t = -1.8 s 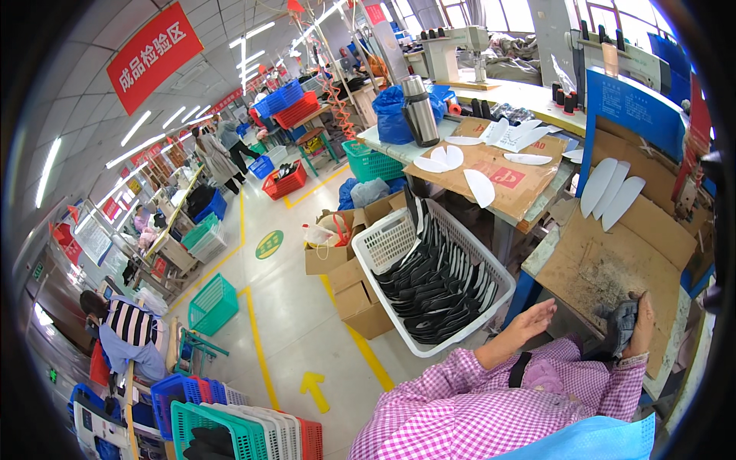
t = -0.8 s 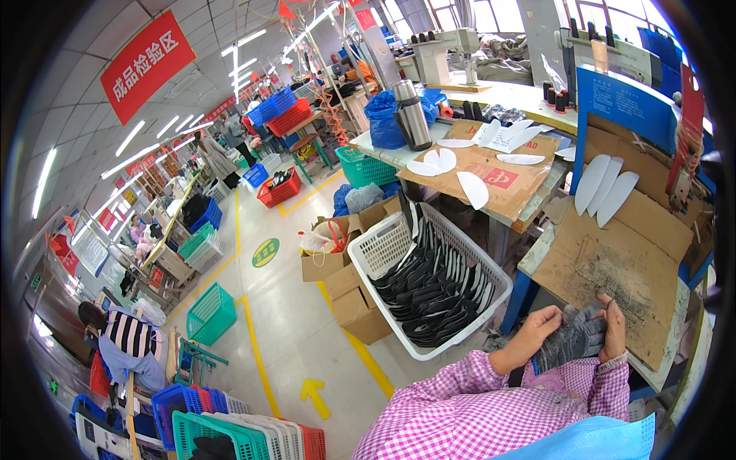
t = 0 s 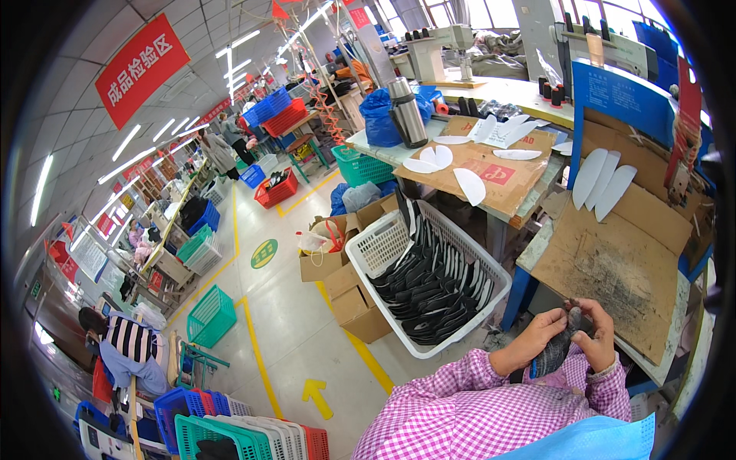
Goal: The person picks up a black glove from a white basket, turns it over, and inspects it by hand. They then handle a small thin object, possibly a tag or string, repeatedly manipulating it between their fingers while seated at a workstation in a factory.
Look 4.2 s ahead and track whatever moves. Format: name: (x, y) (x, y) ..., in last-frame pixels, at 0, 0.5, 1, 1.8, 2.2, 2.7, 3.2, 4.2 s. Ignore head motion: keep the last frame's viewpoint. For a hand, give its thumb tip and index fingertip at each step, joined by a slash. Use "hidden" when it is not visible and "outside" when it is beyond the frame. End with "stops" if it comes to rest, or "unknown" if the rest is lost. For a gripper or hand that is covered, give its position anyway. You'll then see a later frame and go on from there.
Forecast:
dark gray work glove with blue cuff: (557, 345) (571, 351) (544, 332) (570, 330) (628, 372) hidden hidden hidden
left hand: (566, 318)/(573, 324) (572, 350)/(575, 347) (543, 306)/(553, 309) (567, 328)/(572, 324) (588, 331)/(595, 337) (580, 323)/(586, 329) (562, 292)/(566, 298) (604, 255)/(607, 265)
right hand: (571, 326)/(576, 303) (600, 303)/(602, 304) (610, 305)/(606, 292) (582, 367)/(593, 347) (666, 369)/(660, 364) unknown

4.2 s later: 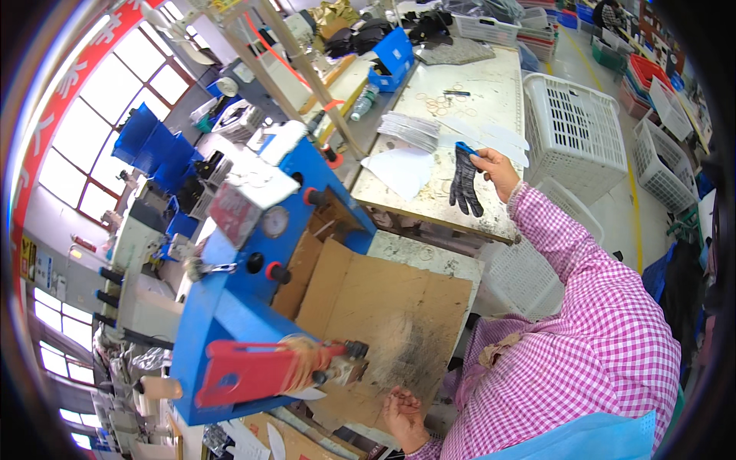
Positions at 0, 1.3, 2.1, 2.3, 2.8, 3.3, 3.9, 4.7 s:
dark gray work glove with blue cuff: (465, 181) (320, 141) (320, 126) (320, 126) hidden hidden hidden hidden
left hand: (389, 396)/(397, 390) (411, 442)/(413, 433) outside/(403, 452) outside/(407, 458) outside outside outside outside
right hand: (470, 157)/(470, 156) (292, 109)/(290, 116) (410, 105)/(330, 167) (422, 257)/(362, 372) outside outside outside outside

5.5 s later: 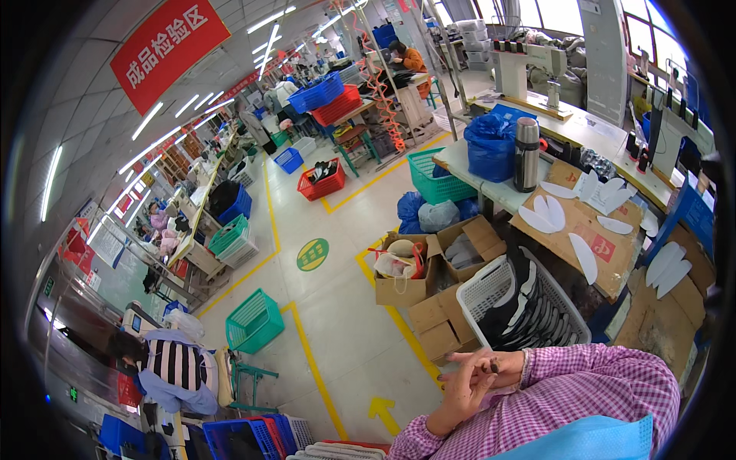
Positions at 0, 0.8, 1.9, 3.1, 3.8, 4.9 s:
left hand: (488, 372)/(488, 356) (486, 383)/(482, 379) (466, 353)/(466, 345) (433, 376)/(430, 374) (439, 387)/(436, 391) (412, 373)/(426, 392)
right hand: (490, 364)/(446, 356) (477, 381)/(432, 373) (467, 346)/(418, 346) (433, 372)/(417, 325) (441, 401)/(422, 327) (429, 377)/(406, 336)

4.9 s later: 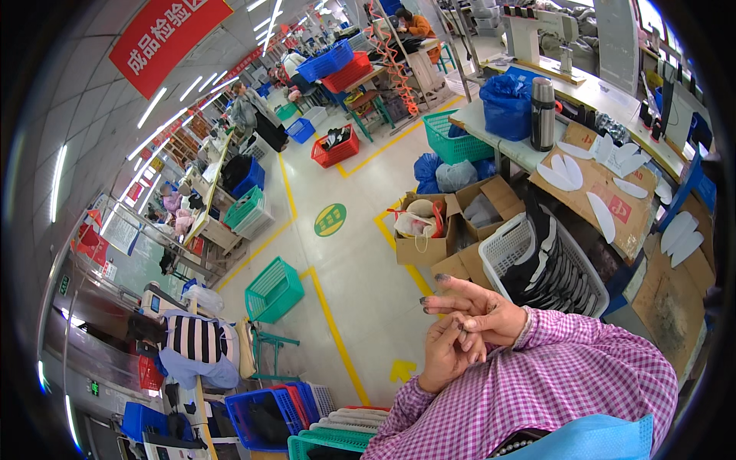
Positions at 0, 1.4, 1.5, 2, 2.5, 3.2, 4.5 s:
left hand: (448, 317)/(462, 338) (462, 317)/(467, 335) (462, 316)/(467, 335) (460, 321)/(464, 339) (457, 325)/(460, 341) (453, 327)/(458, 344) (487, 320)/(484, 311)
right hand: (466, 320)/(440, 279) (474, 313)/(478, 334) (476, 312)/(485, 333) (474, 312)/(486, 333) (469, 311)/(484, 333) (473, 308)/(485, 335) (481, 301)/(460, 323)

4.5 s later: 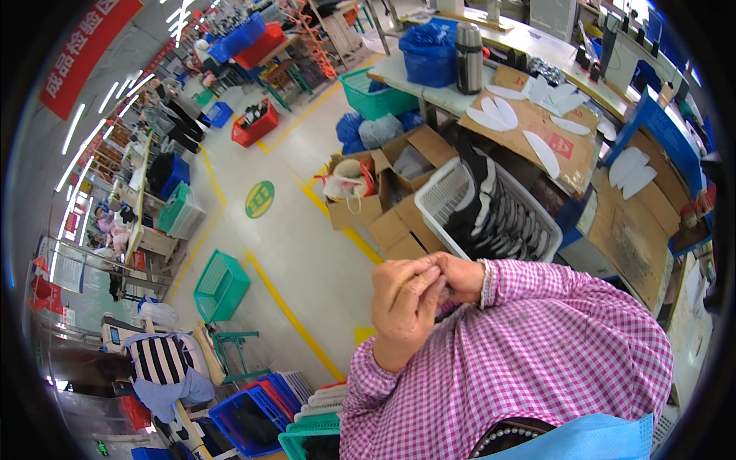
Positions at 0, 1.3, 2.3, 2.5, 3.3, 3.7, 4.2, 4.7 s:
left hand: (441, 278)/(435, 269) (420, 277)/(413, 275) (415, 268)/(410, 264) (416, 268)/(412, 265) (412, 276)/(386, 253) (413, 273)/(404, 259) (402, 272)/(401, 273) (415, 279)/(417, 281)
right hand: (429, 257)/(410, 284) (421, 259)/(435, 263) (421, 251)/(422, 275) (422, 253)/(424, 272) (416, 254)/(438, 257) (405, 259)/(428, 264) (404, 258)/(422, 271) (424, 236)/(437, 258)

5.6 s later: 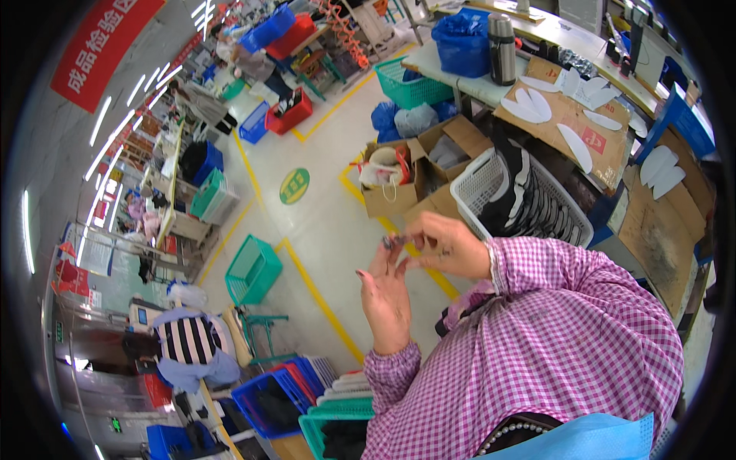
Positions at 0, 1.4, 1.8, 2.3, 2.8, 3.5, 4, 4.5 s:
left hand: (358, 273)/(391, 240) (348, 311)/(350, 301) (343, 301)/(333, 283) (299, 313)/(323, 269) (309, 304)/(330, 246) (346, 307)/(345, 244) (382, 298)/(366, 244) (350, 304)/(354, 261)
right hand: (417, 268)/(406, 239) (373, 317)/(355, 306) (355, 300)/(334, 311) (363, 267)/(351, 244) (357, 246)/(339, 232) (363, 229)/(359, 239) (364, 217)/(363, 231) (370, 209)/(379, 214)

